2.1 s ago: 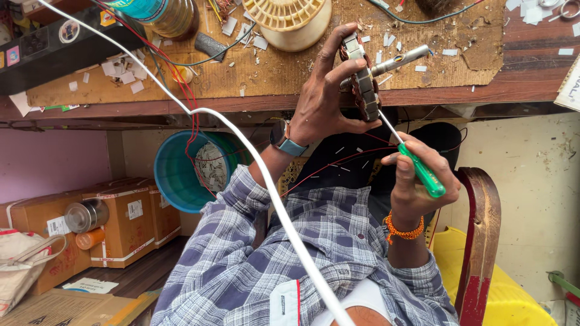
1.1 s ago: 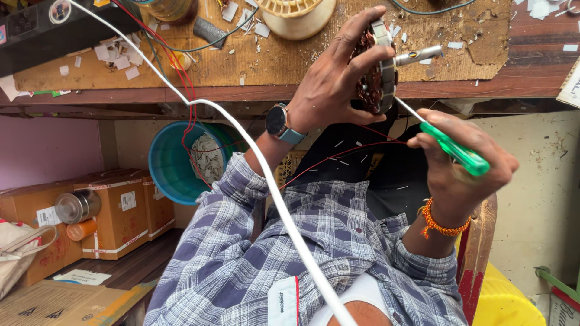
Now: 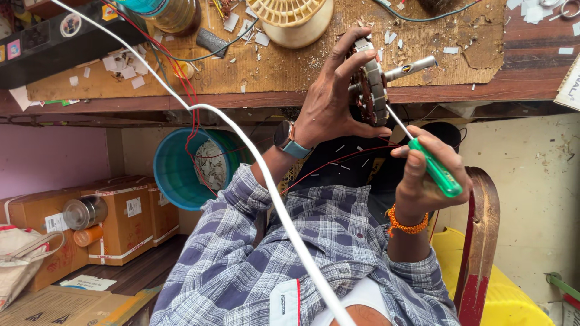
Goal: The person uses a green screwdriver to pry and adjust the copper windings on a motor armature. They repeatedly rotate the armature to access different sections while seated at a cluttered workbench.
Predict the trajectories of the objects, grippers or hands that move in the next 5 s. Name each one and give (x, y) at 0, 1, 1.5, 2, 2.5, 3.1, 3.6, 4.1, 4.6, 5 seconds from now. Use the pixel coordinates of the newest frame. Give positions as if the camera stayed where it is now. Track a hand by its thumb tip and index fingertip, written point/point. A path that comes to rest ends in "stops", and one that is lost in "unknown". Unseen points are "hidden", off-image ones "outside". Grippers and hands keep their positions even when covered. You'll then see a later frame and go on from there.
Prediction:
motor armature with copper windings: (372, 82) (379, 82) (379, 83) (374, 82) (380, 84) (360, 83) (361, 61) (370, 76) (368, 78) (367, 83)
green-handled screwdriver: (424, 154) (452, 131) (471, 131) (419, 157) (450, 136) (484, 164) (453, 155) (437, 152) (413, 152) (418, 152)
left hand: (388, 136)/(368, 56) (393, 133)/(380, 54) (391, 133)/(379, 57) (393, 133)/(375, 58) (394, 131)/(380, 59) (380, 136)/(359, 62) (374, 124)/(358, 50) (385, 124)/(370, 44) (384, 129)/(363, 54) (381, 129)/(366, 61)
right hand: (416, 154)/(427, 135) (439, 118)/(448, 108) (460, 127)/(471, 114) (403, 148)/(422, 137) (438, 126)/(446, 116) (484, 171)/(496, 144) (455, 163)/(470, 139) (430, 154)/(445, 132) (403, 149)/(419, 133) (408, 146)/(420, 131)

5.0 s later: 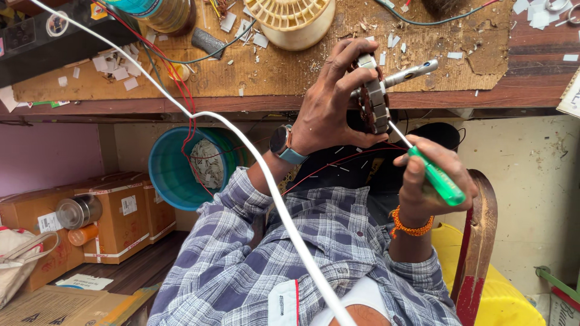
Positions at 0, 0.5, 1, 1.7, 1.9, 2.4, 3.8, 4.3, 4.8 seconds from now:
motor armature with copper windings: (373, 91) (381, 93) (383, 94) (382, 96) (381, 95) (377, 93) (374, 86) (383, 86) (379, 72)
green-handled screwdriver: (425, 164) (432, 167) (440, 165) (447, 150) (439, 147) (437, 148) (425, 163) (438, 152) (486, 164)
left hand: (385, 137)/(374, 71) (388, 138)/(384, 76) (391, 139)/(386, 80) (388, 139)/(387, 82) (388, 140)/(384, 85) (385, 147)/(381, 77) (388, 138)/(366, 72) (394, 138)/(379, 78) (388, 122)/(374, 46)
right hand: (416, 158)/(427, 142) (426, 165)/(436, 148) (435, 168)/(448, 148) (434, 142)/(447, 126) (423, 137)/(443, 122) (423, 145)/(434, 123) (414, 164)/(427, 140) (424, 149)/(436, 132) (482, 171)/(497, 148)

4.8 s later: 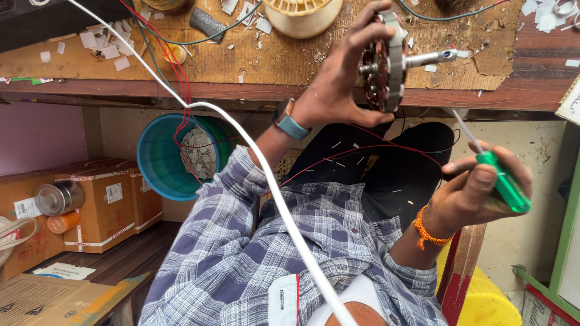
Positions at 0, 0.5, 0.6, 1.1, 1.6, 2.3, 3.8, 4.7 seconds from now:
motor armature with copper windings: (387, 63) (385, 61) (384, 62) (384, 70) (362, 63) (353, 66) (352, 64) (364, 71)
green-handled screwdriver: (489, 163) (481, 158) (477, 156) (501, 143) (414, 91) (408, 38) (421, 132) (391, 129)
left hand: (391, 116)/(386, 35) (391, 118)/(377, 30) (388, 119)/(378, 31) (380, 125)/(385, 38) (371, 103)/(338, 42) (336, 115)/(346, 52) (364, 115)/(344, 34) (373, 130)/(365, 28)
right hand: (486, 170)/(500, 148) (481, 167)/(492, 148) (477, 165)/(488, 146) (504, 162)/(522, 126) (391, 95)/(413, 76) (391, 53)/(398, 40) (427, 137)/(433, 132) (386, 129)/(391, 108)

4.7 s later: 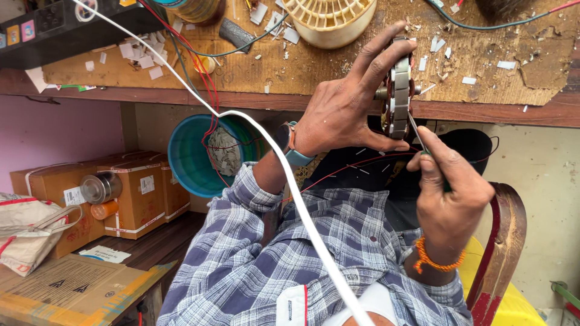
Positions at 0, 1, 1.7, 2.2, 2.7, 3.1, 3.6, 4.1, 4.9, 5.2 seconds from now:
motor armature with copper windings: (399, 90) (401, 91) (402, 93) (414, 87) (402, 88) (401, 93) (400, 93) (404, 95) (416, 101) (416, 101)
green-handled screwdriver: (425, 152) (423, 143) (453, 146) (434, 151) (428, 157) (423, 162) (418, 159) (418, 161) (423, 170) (423, 169)
left hand: (405, 149)/(402, 48) (398, 148)/(407, 45) (392, 147)/(415, 50) (419, 144)/(421, 35) (414, 144)/(391, 44) (411, 152)/(394, 53) (411, 151)/(398, 53) (411, 151)/(406, 58) (418, 156)/(426, 65) (416, 156)/(424, 67)
right hand: (420, 151)/(426, 129) (417, 149)/(422, 124) (441, 144)/(433, 115) (428, 145)/(437, 114) (419, 147)/(425, 115) (422, 161)/(430, 135) (414, 155)/(423, 131) (413, 159)/(423, 131) (421, 169)/(431, 141) (418, 168)/(429, 140)

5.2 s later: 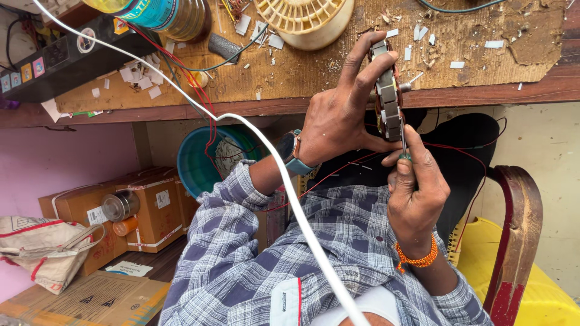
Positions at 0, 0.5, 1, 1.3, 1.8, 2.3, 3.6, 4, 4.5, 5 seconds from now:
motor armature with copper windings: (389, 91) (389, 90) (389, 91) (390, 92) (392, 91) (393, 92) (393, 91) (385, 69) (393, 64) (402, 62)
green-handled screwdriver: (405, 156) (405, 159) (404, 160) (402, 161) (426, 175) (428, 178) (426, 161) (445, 171) (435, 164) (430, 146)
left hand: (402, 145)/(386, 57) (403, 145)/(389, 60) (401, 146)/(391, 57) (398, 145)/(390, 59) (395, 148)/(396, 60) (396, 153)/(398, 55) (403, 152)/(402, 52) (394, 130)/(387, 37) (397, 123)/(399, 51) (423, 116)/(389, 22)
right hand: (401, 156)/(408, 127) (400, 160)/(407, 130) (399, 161)/(405, 130) (399, 160)/(405, 130) (429, 173)/(423, 148) (440, 176)/(426, 159) (421, 160)/(451, 139) (438, 171)/(450, 158) (432, 160)/(445, 151) (417, 141)/(439, 128)

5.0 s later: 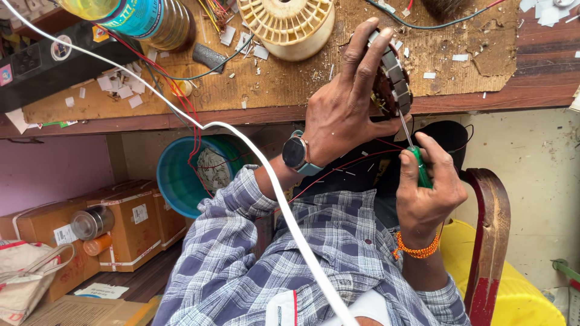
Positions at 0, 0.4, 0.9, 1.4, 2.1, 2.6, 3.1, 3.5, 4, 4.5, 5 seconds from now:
motor armature with copper windings: (390, 74) (386, 77) (387, 76) (385, 75) (386, 76) (386, 77) (383, 80) (387, 82) stops
green-handled screwdriver: (415, 153) (410, 151) (407, 151) (403, 150) (400, 150) (397, 151) (396, 153) (407, 156) (405, 150) (398, 154) (398, 156)
left hand: (408, 125)/(380, 37) (408, 128)/(384, 43) (403, 128)/(379, 50) (402, 129)/(380, 44) (393, 131)/(379, 49) (398, 127)/(378, 50) (386, 133)/(379, 52) (393, 137)/(391, 55) (392, 138)/(390, 67) (383, 138)/(383, 70) (387, 136)/(385, 64)
right hand: (403, 148)/(423, 136) (398, 147)/(411, 131) (395, 149)/(409, 134) (393, 148)/(404, 127) (391, 148)/(400, 127) (388, 148)/(400, 125) (386, 153)/(397, 130) (398, 154)/(415, 134) (396, 150)/(403, 129) (393, 153)/(397, 132) (389, 154)/(399, 131)

